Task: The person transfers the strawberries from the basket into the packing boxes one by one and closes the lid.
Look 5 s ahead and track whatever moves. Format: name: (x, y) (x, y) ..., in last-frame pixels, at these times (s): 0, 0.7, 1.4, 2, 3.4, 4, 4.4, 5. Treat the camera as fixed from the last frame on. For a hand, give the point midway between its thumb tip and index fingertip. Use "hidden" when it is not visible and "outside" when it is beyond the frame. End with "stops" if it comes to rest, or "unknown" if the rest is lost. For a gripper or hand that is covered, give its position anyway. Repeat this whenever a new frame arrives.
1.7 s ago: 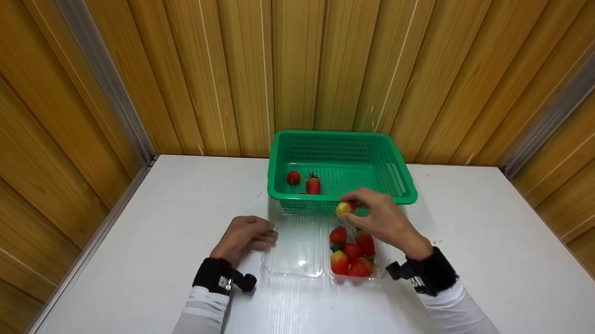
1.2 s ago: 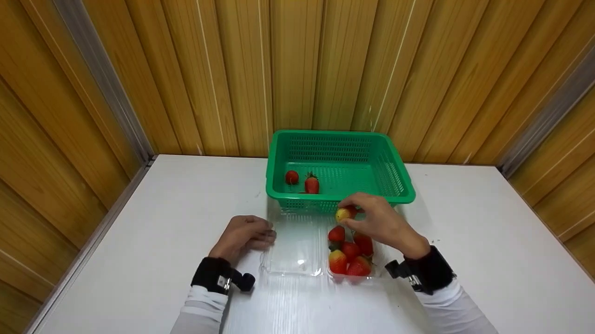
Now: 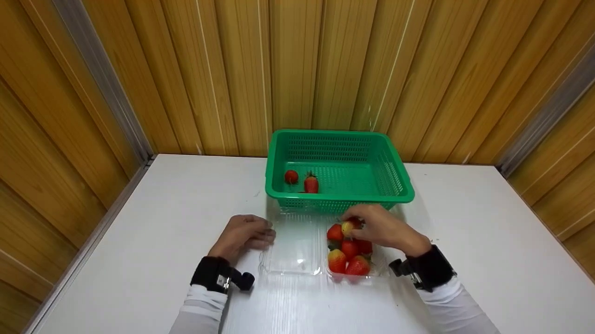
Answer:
right hand: (350, 232) (351, 235) (350, 237) (350, 236) (351, 230) (345, 219) (341, 204) (337, 190)

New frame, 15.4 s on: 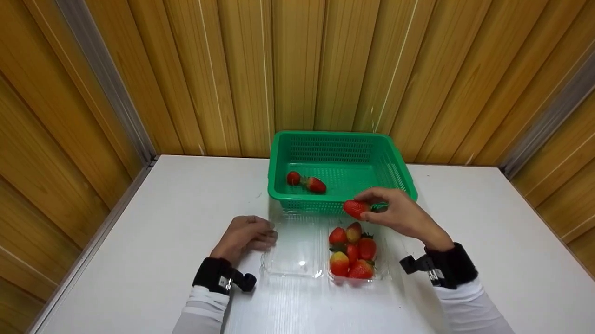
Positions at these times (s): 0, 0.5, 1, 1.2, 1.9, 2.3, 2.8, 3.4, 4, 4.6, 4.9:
large red strawberry: (356, 209) (356, 223) (355, 231) stops
right hand: (363, 213) (362, 226) (360, 233) stops

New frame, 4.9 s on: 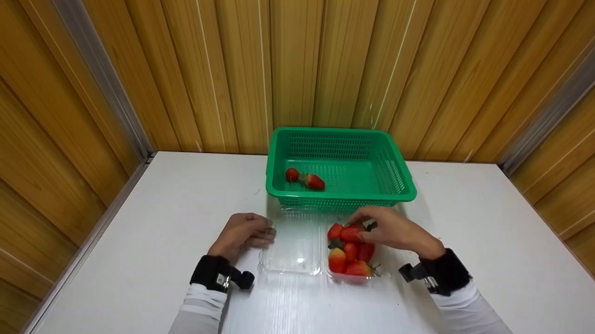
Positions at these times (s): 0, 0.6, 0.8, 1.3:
right hand: (358, 234) (356, 218) (353, 212) (346, 198)

